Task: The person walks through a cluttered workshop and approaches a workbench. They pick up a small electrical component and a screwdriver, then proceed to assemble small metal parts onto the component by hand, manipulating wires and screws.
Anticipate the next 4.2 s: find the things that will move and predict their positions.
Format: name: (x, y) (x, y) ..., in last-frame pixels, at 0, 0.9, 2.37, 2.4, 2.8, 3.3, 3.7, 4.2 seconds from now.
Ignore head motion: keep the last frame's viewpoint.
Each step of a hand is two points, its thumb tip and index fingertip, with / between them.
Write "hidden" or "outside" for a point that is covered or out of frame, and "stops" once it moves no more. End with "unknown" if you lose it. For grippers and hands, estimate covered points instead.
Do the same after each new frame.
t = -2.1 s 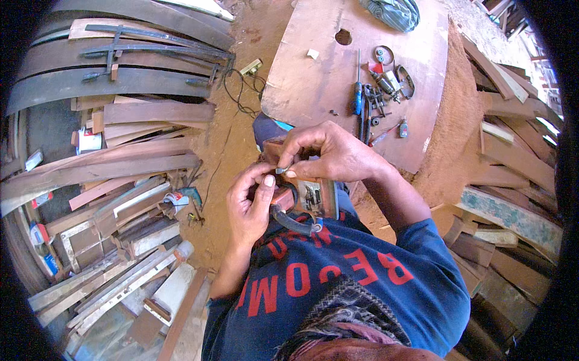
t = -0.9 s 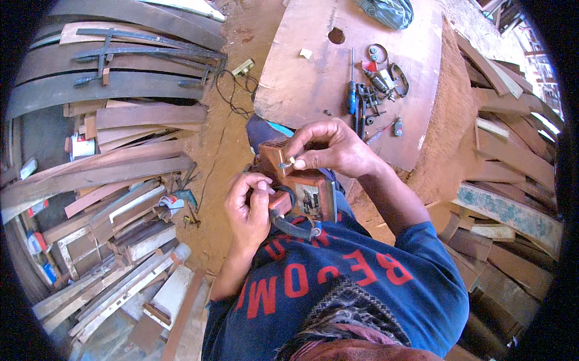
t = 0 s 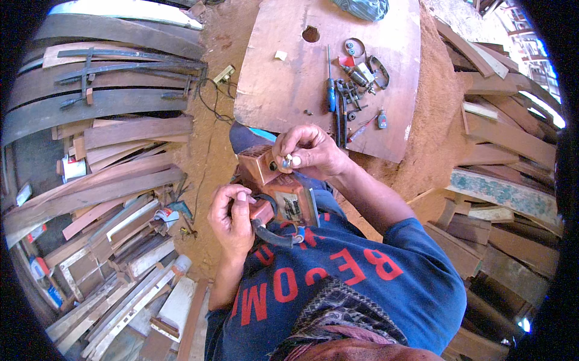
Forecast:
orange electric planer: (276, 194) (278, 190) (273, 188) (273, 188) (274, 189) (266, 186) (271, 187) (272, 187)
small carbon brush with spring: (287, 162) (293, 134) (292, 121) (292, 121) (289, 130) (275, 159) stops
left hand: (240, 193)/(246, 194) (240, 192)/(246, 192) (235, 189)/(240, 190) (235, 189)/(240, 190) (235, 189)/(241, 190) (222, 186)/(230, 187) (230, 187)/(235, 188) (233, 187)/(239, 188)
right hand: (293, 161)/(287, 156) (303, 141)/(297, 133) (299, 129)/(297, 122) (299, 129)/(297, 122) (296, 138)/(292, 131) (287, 163)/(281, 154) stops

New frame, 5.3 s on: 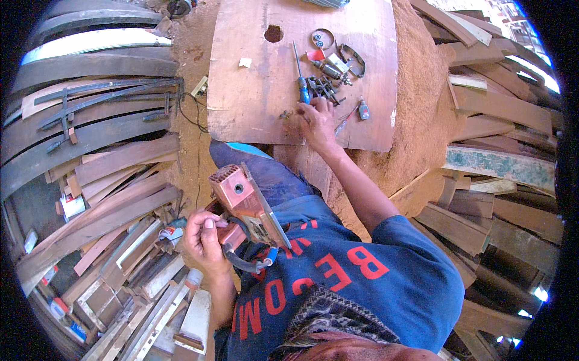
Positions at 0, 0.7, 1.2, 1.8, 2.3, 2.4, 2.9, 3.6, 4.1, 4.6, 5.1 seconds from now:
orange electric planer: (248, 209) (241, 210) (240, 208) (245, 210) (275, 221) (277, 225) (273, 231) stops
small carbon brush with spring: hidden hidden (360, 63) (339, 67) (249, 192) (246, 204) (245, 217) stops
left hand: (208, 220)/(214, 219) (202, 221)/(207, 219) (201, 220)/(208, 219) (208, 218)/(208, 214) (247, 220)/(239, 207) (248, 221)/(238, 209) (250, 223)/(243, 217) stops
right hand: (301, 117)/(301, 107) (364, 72)/(366, 67) (358, 67)/(360, 63) (344, 74)/(340, 68) (259, 195)/(250, 167) (257, 203)/(245, 179) (255, 216)/(239, 200) (256, 221)/(244, 206) (257, 220)/(250, 214) (259, 217)/(250, 211) (257, 217)/(249, 209)

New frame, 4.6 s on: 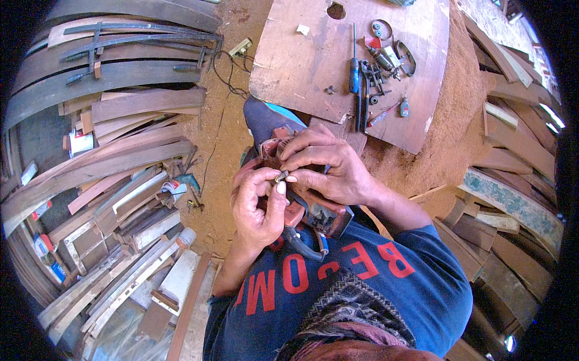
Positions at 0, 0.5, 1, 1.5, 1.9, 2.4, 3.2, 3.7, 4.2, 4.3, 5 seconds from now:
orange electric planer: (304, 200) (304, 200) (306, 186) (303, 135) (301, 121) stops
small carbon brush with spring: (282, 176) (282, 175) (301, 145) (326, 116) (331, 130) (326, 130) (295, 147) (295, 153) (290, 159) stops
left hand: (280, 186)/(273, 172) (277, 184)/(274, 174) (300, 200)/(297, 198) (322, 163)/(309, 163) (319, 164)/(312, 158) (324, 140)/(325, 133) (292, 150)/(291, 135) (290, 156)/(288, 147) (289, 162)/(284, 153) (287, 162)/(282, 154) (284, 170)/(282, 159)
right hand: (296, 179)/(289, 170) (295, 178)/(289, 168) (308, 151)/(308, 144) (330, 123)/(331, 118) (334, 135)/(334, 132) (332, 135)/(334, 127) (304, 158)/(303, 144) (302, 162)/(305, 153) (300, 168)/(301, 158) (299, 169)/(301, 159) (297, 172)/(298, 162)

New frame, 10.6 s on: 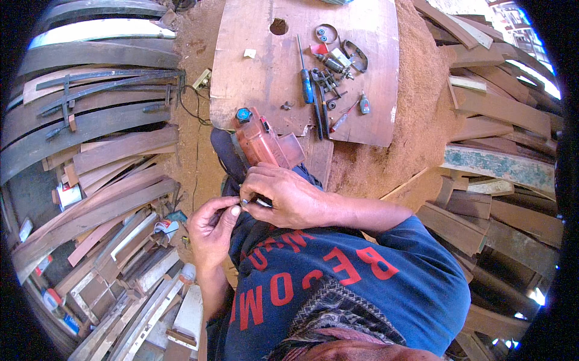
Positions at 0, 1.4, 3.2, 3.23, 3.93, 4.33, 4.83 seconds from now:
small carbon brush with spring: (242, 202) (239, 199) (243, 190) (243, 190) (241, 192) stops
left hand: (237, 207)/(235, 201) (236, 203)/(234, 196) (242, 199)/(235, 191) stops
right hand: (249, 209)/(250, 199) (252, 209)/(244, 195) (249, 192)/(247, 188) (249, 192)/(247, 189) (249, 195)/(247, 188) stops

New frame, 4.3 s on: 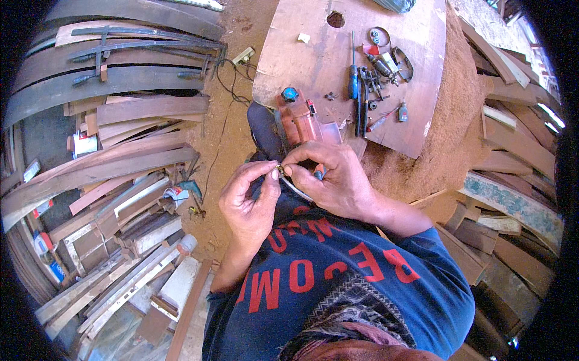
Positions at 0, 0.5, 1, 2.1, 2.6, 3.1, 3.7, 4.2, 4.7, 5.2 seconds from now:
right hand: (292, 172)/(288, 166) (290, 173)/(287, 163) (294, 167)/(287, 161) (284, 175)/(285, 165) (284, 174)/(290, 165) (283, 182)/(289, 173) (282, 182)/(288, 171) (281, 186)/(289, 177) (286, 174)/(282, 162) (287, 173)/(286, 163)

